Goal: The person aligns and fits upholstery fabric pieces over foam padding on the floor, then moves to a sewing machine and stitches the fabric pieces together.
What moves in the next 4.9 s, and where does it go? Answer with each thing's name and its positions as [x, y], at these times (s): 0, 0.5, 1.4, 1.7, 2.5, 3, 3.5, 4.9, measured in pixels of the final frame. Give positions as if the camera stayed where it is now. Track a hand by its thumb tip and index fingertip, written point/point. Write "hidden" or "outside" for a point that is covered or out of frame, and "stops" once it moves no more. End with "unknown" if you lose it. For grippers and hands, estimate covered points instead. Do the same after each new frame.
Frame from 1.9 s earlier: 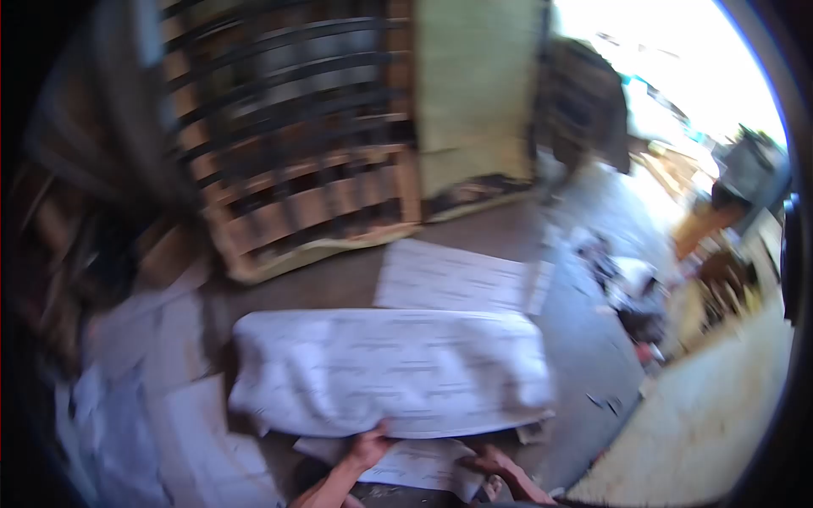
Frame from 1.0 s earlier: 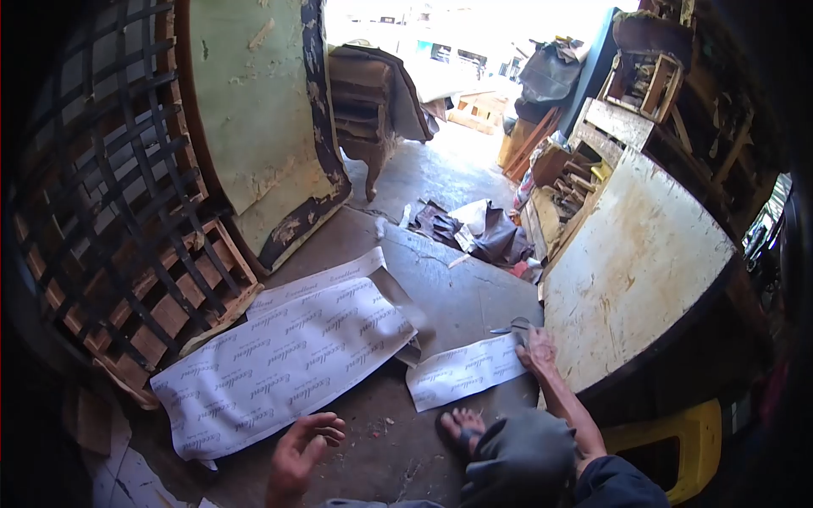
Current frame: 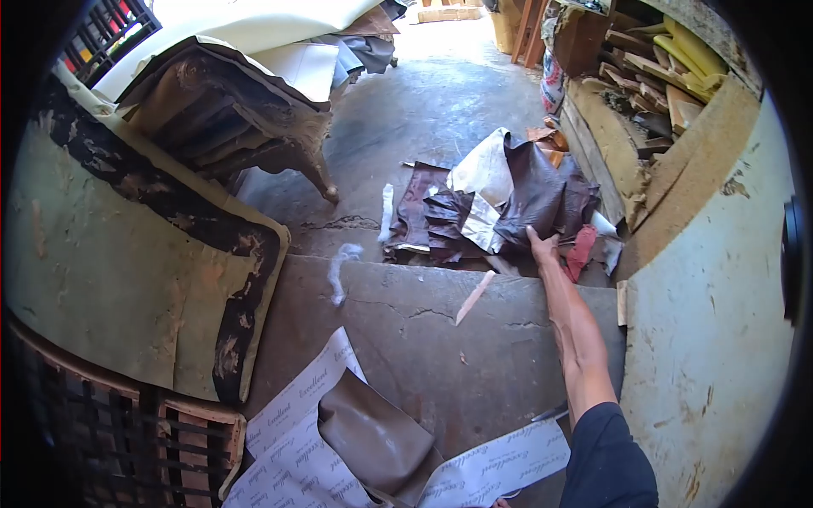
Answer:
maroon leather cover with white lining: hidden hidden [297, 452] [283, 455] [312, 454] [268, 476] [103, 342] hidden

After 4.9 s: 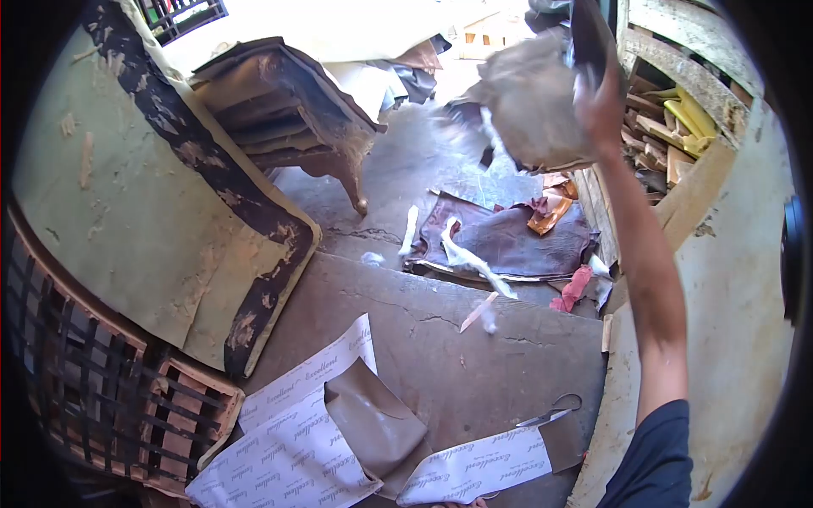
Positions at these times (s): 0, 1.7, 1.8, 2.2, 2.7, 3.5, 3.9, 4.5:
orange and maroon leather cover: [508, 239] hidden [523, 103] [424, 261] [321, 234] [238, 458] [374, 339] [405, 399]

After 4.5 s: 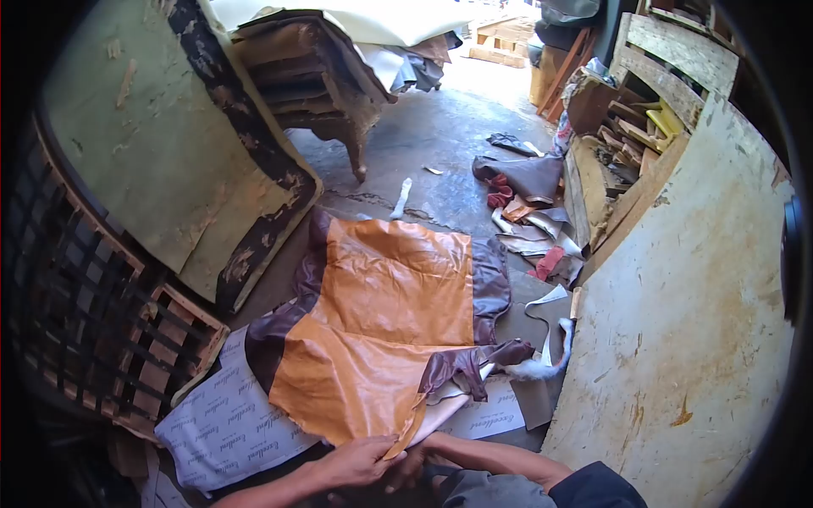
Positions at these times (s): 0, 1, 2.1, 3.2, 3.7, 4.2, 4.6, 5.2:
orange and maroon leather cover: [387, 324] [376, 327] [373, 314] [376, 299] [365, 347] [360, 348] [391, 349] [398, 354]
left hand: [403, 454]/[404, 443] [375, 449]/[389, 429] [308, 383]/[302, 378] [331, 324]/[341, 314] [294, 383]/[301, 357] [310, 372]/[299, 339] [421, 462]/[435, 439] [441, 459]/[452, 445]
right hand: [393, 487]/[400, 481] [415, 486]/[406, 490] [452, 355]/[433, 347] [447, 341]/[445, 337] [402, 471]/[389, 468] [413, 468]/[407, 463] [434, 346]/[429, 341] [429, 375]/[436, 375]

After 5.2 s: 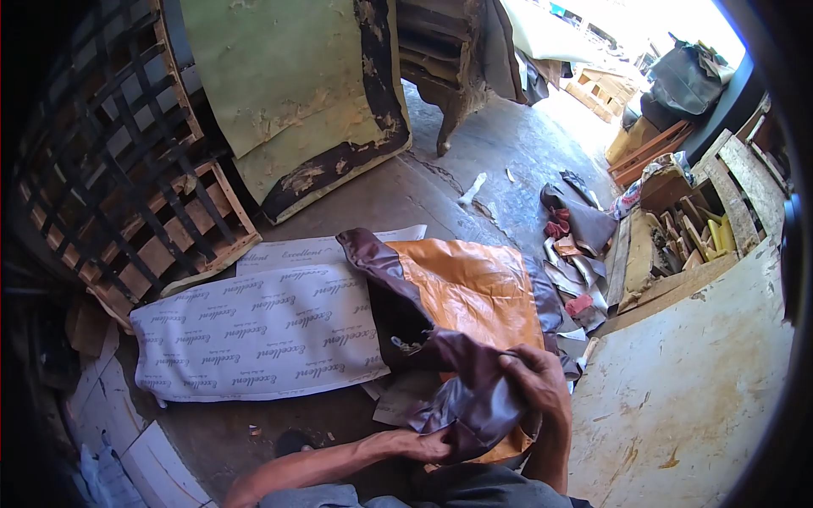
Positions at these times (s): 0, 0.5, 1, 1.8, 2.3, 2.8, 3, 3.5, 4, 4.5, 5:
orange and maroon leather cover: [464, 330] [493, 327] [596, 265] [338, 230] [304, 322] [322, 324] stops
left hand: [459, 446]/[466, 435] [468, 450]/[480, 433] [430, 232]/[416, 161] [107, 248]/[124, 246] [181, 374]/[184, 377] stops
right hand: [501, 360]/[500, 363] [585, 325]/[574, 332] [710, 227]/[706, 229] outside [428, 343]/[435, 332] [431, 366]/[429, 368] [428, 369]/[427, 370] [427, 368]/[426, 371] [426, 369]/[425, 372] [427, 368]/[429, 373] [453, 350]/[451, 349]

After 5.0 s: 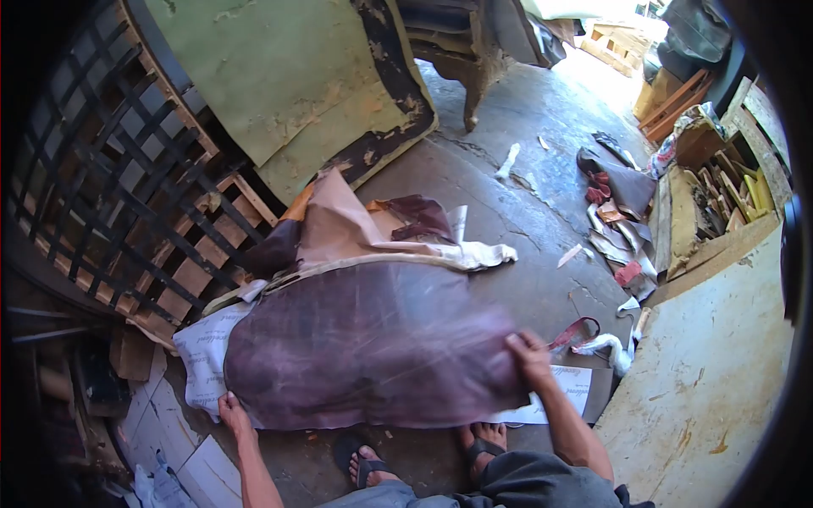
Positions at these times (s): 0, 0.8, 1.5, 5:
large taupe vinyl sheet with white printed backing: [203, 356] [203, 356] [317, 338] [362, 341]
orange and maroon leather cover: [371, 324] [553, 270] stops
left hand: [231, 388]/[235, 389] [371, 384]/[390, 350] [384, 394]/[377, 365] unknown
right hand: [508, 336]/[505, 335] [613, 358]/[616, 356] [395, 324]/[394, 316] unknown

